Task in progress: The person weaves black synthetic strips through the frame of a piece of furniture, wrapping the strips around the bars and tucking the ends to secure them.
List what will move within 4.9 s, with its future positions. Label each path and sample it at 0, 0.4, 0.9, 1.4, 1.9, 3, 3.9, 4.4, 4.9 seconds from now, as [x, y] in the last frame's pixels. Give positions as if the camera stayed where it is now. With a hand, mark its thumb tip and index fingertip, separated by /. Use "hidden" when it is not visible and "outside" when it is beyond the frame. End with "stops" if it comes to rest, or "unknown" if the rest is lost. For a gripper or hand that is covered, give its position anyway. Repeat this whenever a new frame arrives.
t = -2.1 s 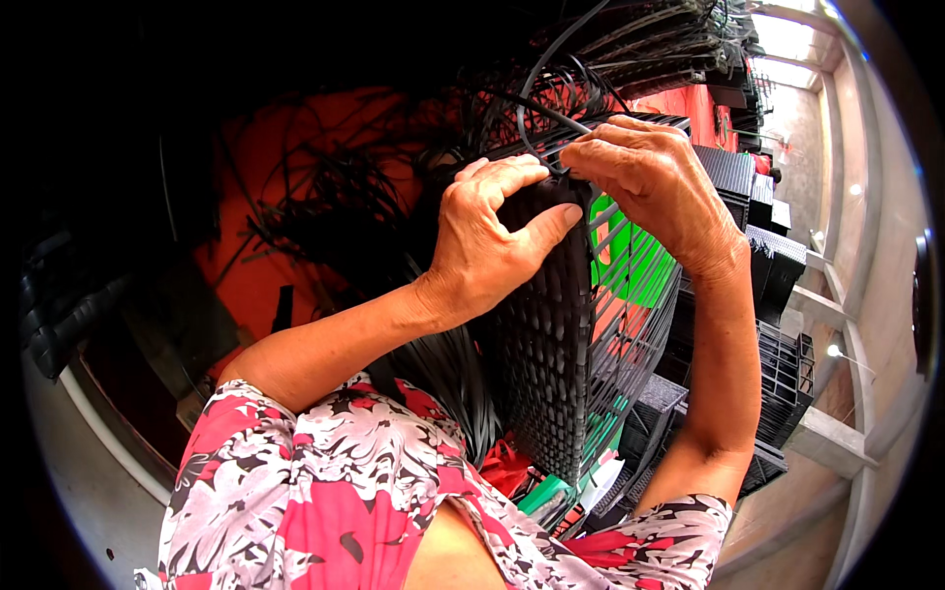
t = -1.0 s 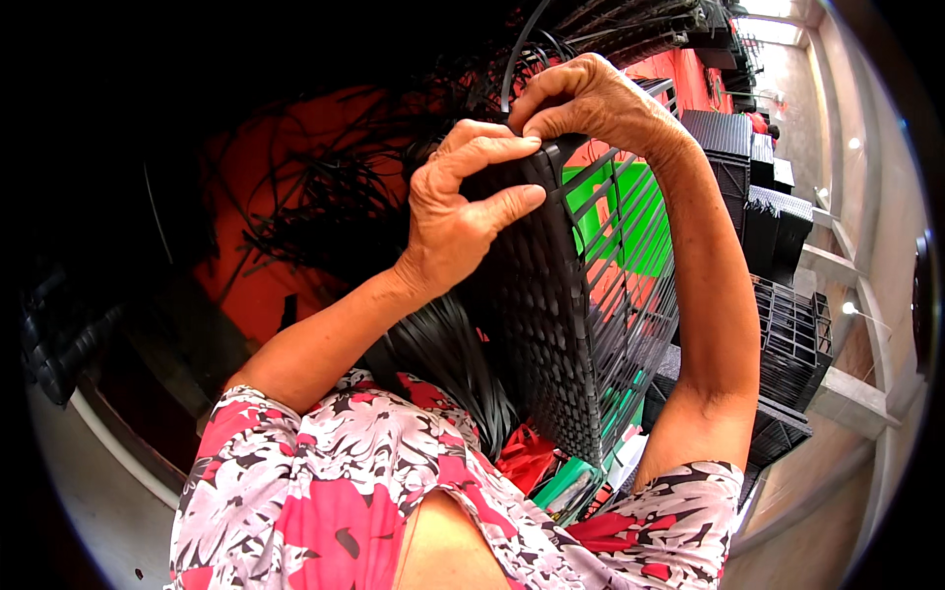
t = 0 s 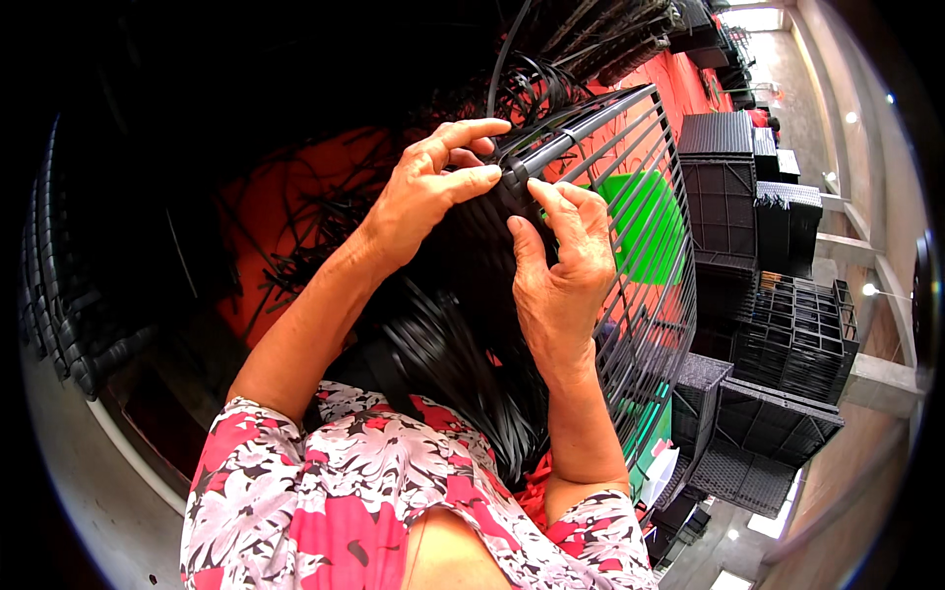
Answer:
black barred furniture frame: [613, 265] [598, 273] [609, 279] [605, 283] [624, 284] [548, 282] [600, 316] [623, 284] [608, 281]
single black weaving strip: hidden hidden hidden hidden hidden [531, 353] [540, 357] [562, 316] [557, 294]
left hand: [496, 175]/[517, 145] [500, 175]/[516, 164] [491, 175]/[495, 161] [473, 188]/[496, 170] [521, 259]/[512, 177] [509, 169]/[520, 130] [470, 100]/[477, 103] [455, 115]/[459, 117] [460, 133]/[455, 143]
right hand: [521, 223]/[536, 186] [537, 249]/[572, 201] [526, 263]/[543, 237] [509, 293]/[541, 253] [500, 332]/[516, 302] [590, 434]/[602, 430] [630, 445]/[625, 448] [634, 438]/[631, 443] [632, 436]/[630, 439]

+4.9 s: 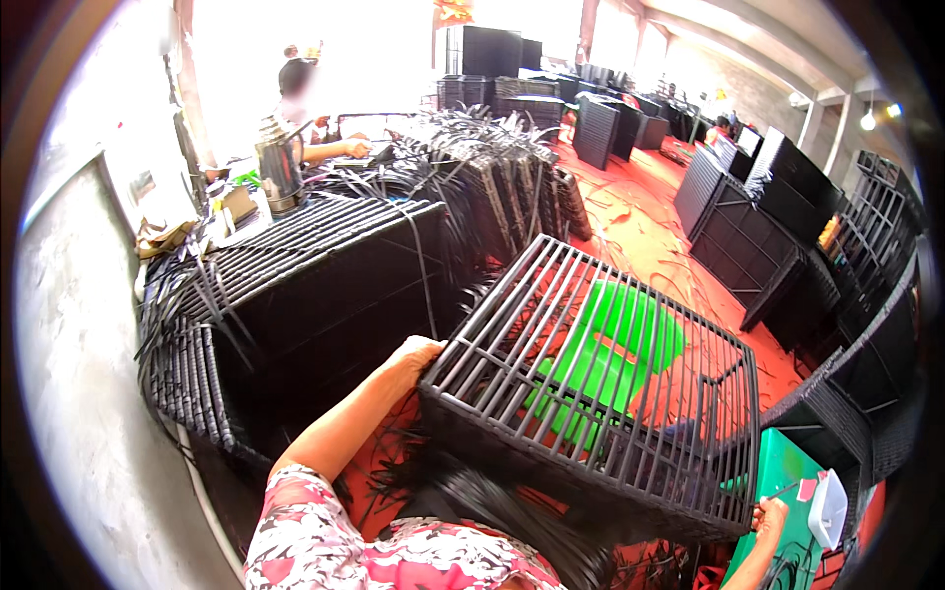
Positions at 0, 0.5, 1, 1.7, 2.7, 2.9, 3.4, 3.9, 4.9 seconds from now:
black barred furniture frame: [598, 383] [597, 396] [596, 407] [600, 417] [581, 403] [578, 413] [590, 401] stops
single black weaving strip: [591, 420] [604, 417] [612, 413] [630, 403] [617, 383] [634, 383] [654, 376] [636, 364] [623, 372]
left hand: [452, 344]/[454, 352] [442, 319]/[459, 333] [459, 314]/[460, 316] [446, 272]/[447, 277] [468, 286]/[473, 298] [482, 293]/[485, 302] [483, 303]/[487, 299] [447, 355]/[451, 343] [434, 378]/[448, 371]
right hand: [765, 499]/[765, 504] [768, 499]/[770, 507] [768, 495]/[770, 502] [753, 438]/[755, 443] [775, 439]/[769, 445] [783, 439]/[777, 444] [782, 434]/[776, 439] [783, 431]/[779, 436] [780, 441]/[777, 446]

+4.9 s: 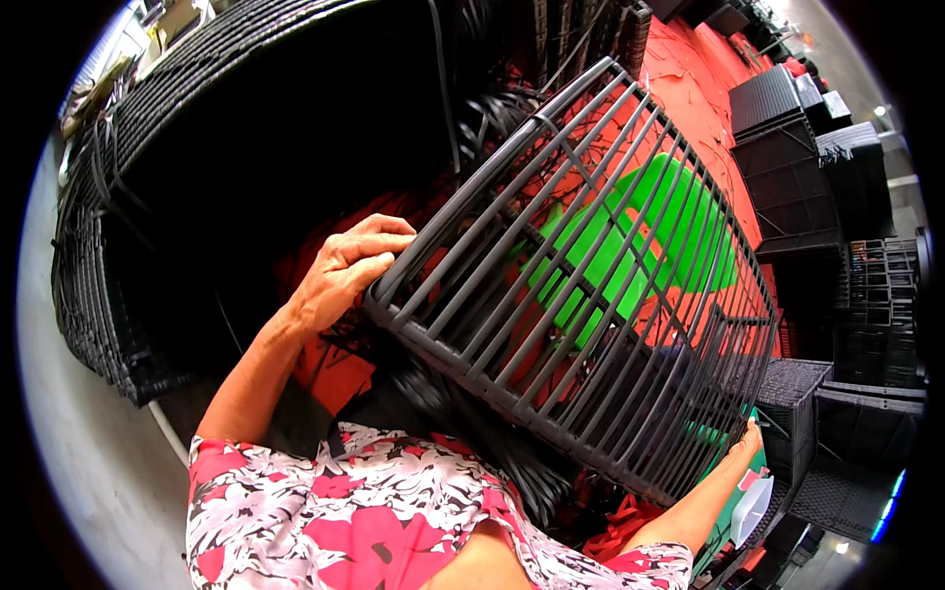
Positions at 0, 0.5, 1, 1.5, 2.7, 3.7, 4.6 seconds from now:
single black weaving strip: [650, 276] [641, 282] [638, 276] [627, 275] [626, 282] [628, 279] [632, 291]
left hand: [393, 257]/[417, 244] [513, 139]/[492, 173] [524, 127]/[526, 135] [514, 115]/[527, 128] [485, 102]/[486, 101] [479, 89]/[486, 88] [440, 72]/[439, 77]
right hand: [751, 416]/[747, 417] [747, 416]/[744, 417] [746, 417]/[743, 419] [742, 415]/[741, 417] [734, 398]/[729, 406] [741, 392]/[733, 400] [741, 390]/[736, 391]

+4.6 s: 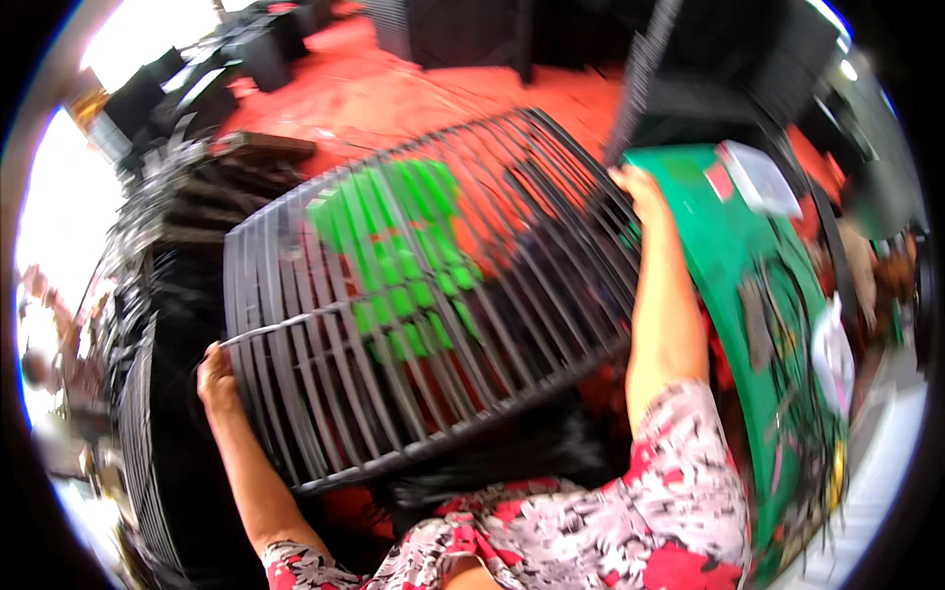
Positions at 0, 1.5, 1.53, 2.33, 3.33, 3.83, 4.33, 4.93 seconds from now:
single black weaving strip: [421, 280] [442, 240] [443, 240] [449, 232] [437, 254] [432, 265] stops
left hand: [213, 345]/[217, 348] [238, 316]/[245, 316] [236, 317]/[244, 317] [247, 328]/[250, 326] [244, 335]/[252, 333] [233, 345]/[240, 345] [237, 340]/[241, 342] [240, 340]/[243, 339]
right hand: [607, 174]/[609, 177] [628, 168]/[625, 178] [628, 168]/[624, 178] [643, 167]/[639, 174] [631, 171]/[629, 174] [620, 174]/[617, 184] stops

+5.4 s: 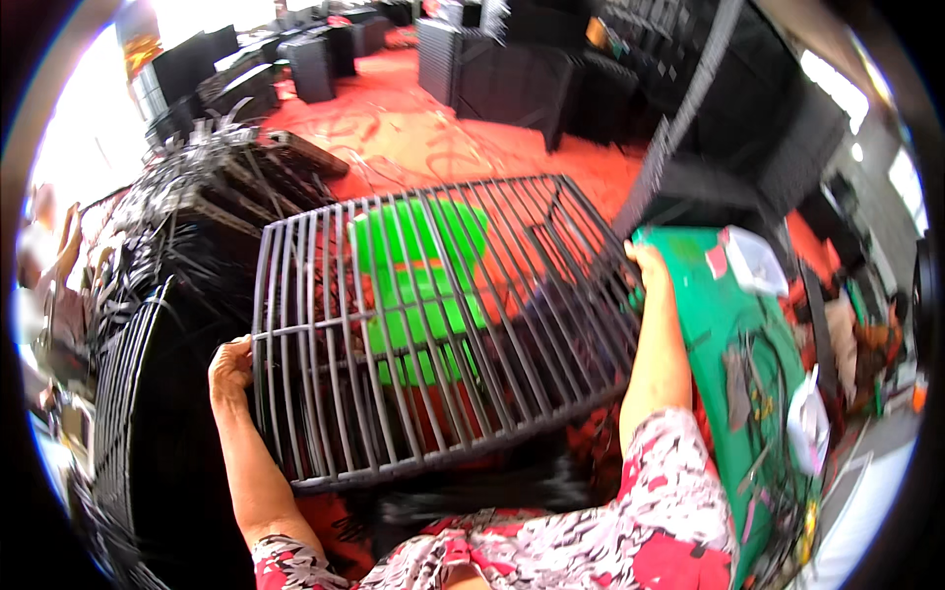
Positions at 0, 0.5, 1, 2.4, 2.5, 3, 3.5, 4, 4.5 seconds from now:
single black weaving strip: [439, 299] [433, 294] [432, 275] stops
bundle of black strips: [480, 494] [480, 494] [480, 494] [469, 474] [468, 474] [478, 477] [493, 491] [556, 484] [531, 484]
left hand: [250, 335]/[250, 335] [237, 338]/[239, 339] [211, 320]/[220, 334] [505, 474]/[507, 459] [503, 472]/[505, 461] [508, 480]/[507, 474] [508, 493]/[504, 486] [542, 510]/[544, 482] [486, 496]/[479, 500]
right hand: [625, 241]/[622, 259] [619, 242]/[616, 250] [700, 243]/[691, 244] [522, 474]/[522, 464] [521, 475]/[522, 465] [522, 482]/[522, 475] [533, 488]/[536, 474] [578, 492]/[581, 488] [658, 463]/[659, 453]

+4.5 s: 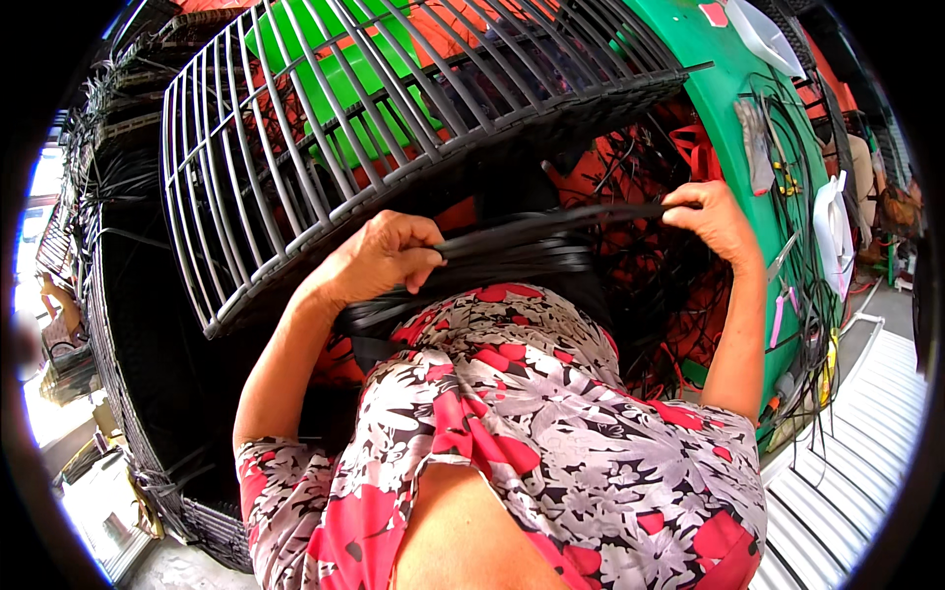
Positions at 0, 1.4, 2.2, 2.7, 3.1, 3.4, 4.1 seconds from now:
bundle of black strips: [509, 243] [527, 231] [508, 244] [512, 247] [512, 242] [511, 250] [503, 259]
left hand: [441, 260]/[435, 267] [475, 233]/[472, 254] [476, 247]/[472, 249] [478, 257]/[478, 243] [452, 237]/[457, 241] [458, 243]/[462, 247] [503, 243]/[506, 233]
right hand: [667, 212]/[668, 200] [692, 194]/[689, 184] [557, 242]/[542, 221] [528, 248]/[521, 245] [525, 238]/[520, 238] [493, 242]/[493, 245] [515, 244]/[520, 245]

